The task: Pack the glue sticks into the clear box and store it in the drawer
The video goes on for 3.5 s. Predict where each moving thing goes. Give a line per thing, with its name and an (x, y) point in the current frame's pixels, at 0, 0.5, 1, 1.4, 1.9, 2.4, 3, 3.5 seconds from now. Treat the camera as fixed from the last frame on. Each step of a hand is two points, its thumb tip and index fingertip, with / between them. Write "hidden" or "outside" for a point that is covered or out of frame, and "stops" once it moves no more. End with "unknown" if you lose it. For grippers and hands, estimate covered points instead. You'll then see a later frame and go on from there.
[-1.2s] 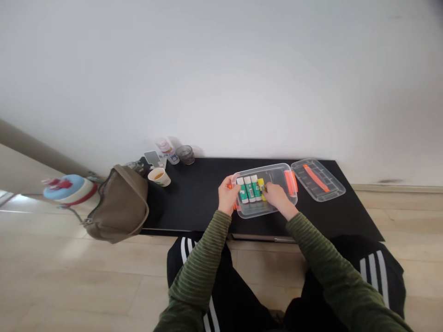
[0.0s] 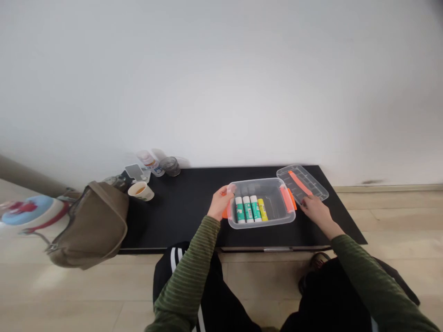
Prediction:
clear lid with orange handle: (302, 184) (300, 179) (304, 170) (265, 196) (261, 200) stops
green and white glue stick: (255, 208) (266, 208) (266, 208) (266, 208) (266, 208) (266, 208) hidden hidden
yellow glue stick: (263, 210) (274, 210) stops
yellow glue stick cap: (261, 202) (272, 202) (272, 202) hidden hidden hidden hidden hidden
left hand: (236, 195)/(236, 188) (238, 193)/(237, 187) (238, 193)/(237, 187) (228, 183)/(235, 192) (235, 186)/(237, 191) (236, 188)/(235, 189) (237, 207)/(238, 201) (235, 204)/(235, 198)
right hand: (302, 205)/(302, 206) (315, 194)/(318, 193) (343, 181)/(345, 181) (290, 177)/(287, 178) (279, 178)/(279, 178) (280, 180)/(278, 180) (284, 198)/(282, 195) (283, 199)/(283, 187)

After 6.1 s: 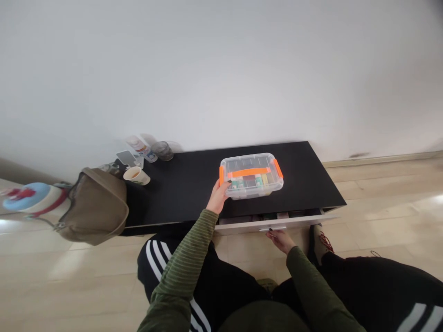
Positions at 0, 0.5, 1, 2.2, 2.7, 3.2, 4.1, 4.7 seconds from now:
clear plastic box with orange latches: (251, 179) (250, 179) (249, 192) (248, 243) (249, 239) (248, 232) hidden hidden
clear lid with orange handle: (250, 172) (250, 172) (249, 187) (248, 236) (248, 233) (248, 226) hidden hidden
white drawer: hidden (278, 239) (282, 258) (282, 258) (282, 258) (282, 246) (272, 217) (275, 215)
yellow glue stick: (264, 180) (265, 179) (266, 196) hidden hidden hidden hidden hidden
left hand: (231, 182)/(230, 177) (232, 183)/(230, 176) (227, 201)/(226, 194) (230, 247)/(225, 235) (254, 269)/(258, 266) (262, 266)/(266, 278) (257, 225)/(259, 218) outside/(231, 289)

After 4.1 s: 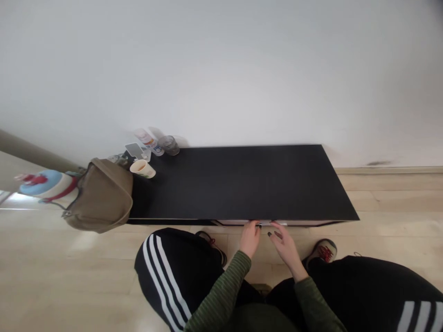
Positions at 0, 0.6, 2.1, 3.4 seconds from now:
white drawer: (274, 223) (278, 236) (273, 222) (262, 257)
left hand: (258, 229)/(261, 222) outside/(217, 324) (250, 231)/(247, 211) (265, 289)/(270, 276)
right hand: (271, 235)/(269, 224) outside (272, 227)/(273, 229) (310, 249)/(312, 240)

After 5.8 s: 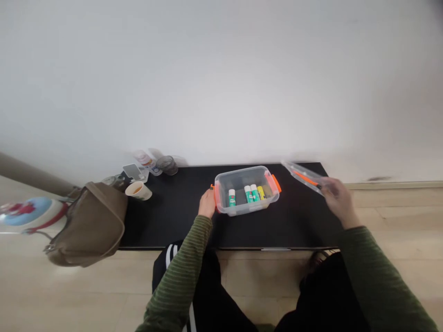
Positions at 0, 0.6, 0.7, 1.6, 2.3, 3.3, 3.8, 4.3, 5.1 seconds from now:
clear plastic box with orange latches: (246, 190) (243, 187) (243, 187) (240, 185) (227, 186) stops
green and white glue stick: (248, 195) (248, 195) (248, 195) hidden (255, 221) (274, 197) (272, 196) (273, 200) (273, 200)
green and white glue stick: (255, 194) (255, 194) (255, 194) hidden (255, 214) (279, 194) (278, 193) (279, 197) (279, 197)
yellow glue stick: (261, 193) (261, 193) (261, 193) (261, 193) (261, 193) (261, 193) (261, 193) (261, 193) (235, 190)
white glue stick cap: hidden hidden hidden hidden (248, 207) (262, 202) stops
left hand: (214, 188)/(217, 196) (212, 188)/(210, 183) (224, 194)/(222, 188) (239, 205)/(232, 207) (253, 210)/(248, 206) (261, 210)/(264, 193) (255, 213)/(261, 205) (219, 193)/(224, 189) (204, 194)/(204, 182)
right hand: (323, 187)/(322, 180) (316, 208)/(304, 203) (302, 199)/(293, 194) unknown

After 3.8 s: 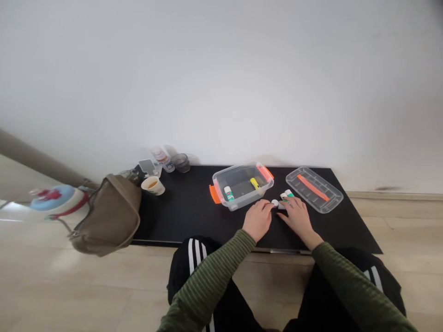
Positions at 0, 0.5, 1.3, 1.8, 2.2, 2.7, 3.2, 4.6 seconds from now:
green and white glue stick: (229, 195) (229, 195) (229, 195) (232, 198) (241, 198) (258, 206) (282, 217) (299, 202)
yellow glue stick: (255, 184) (255, 184) (256, 189) (240, 198) (243, 198) (249, 199) (277, 210) (300, 196)
yellow glue stick cap: (253, 181) (253, 181) hidden hidden hidden (247, 197) (274, 208) (279, 210)
left hand: (269, 213)/(275, 206) (235, 191)/(240, 187) (219, 192)/(219, 180) (220, 192)/(219, 180) (220, 193)/(220, 180) (248, 196)/(247, 183) (271, 207)/(269, 208) (273, 217)/(272, 206)
right hand: (280, 211)/(280, 203) (282, 209)/(279, 200) (247, 185)/(249, 182) (230, 201)/(235, 185) (243, 200)/(242, 191) (249, 208)/(246, 188) (281, 219)/(275, 198) (298, 208)/(295, 201)

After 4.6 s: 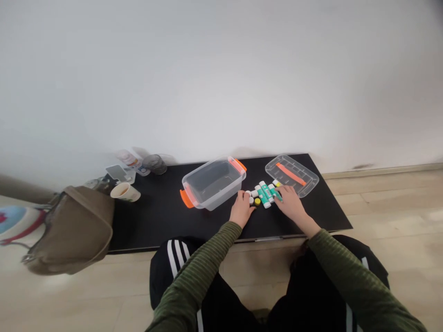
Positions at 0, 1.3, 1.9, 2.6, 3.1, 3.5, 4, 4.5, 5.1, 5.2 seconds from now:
green and white glue stick: (275, 192) (275, 196) (275, 196) (274, 192) (275, 193) (274, 193) (261, 202) stops
right hand: (276, 197)/(274, 191) (275, 221)/(272, 246) (277, 190)/(281, 212) (276, 196)/(279, 197) (278, 198)/(280, 196) (275, 200)/(276, 198) (265, 209)/(263, 201) stops

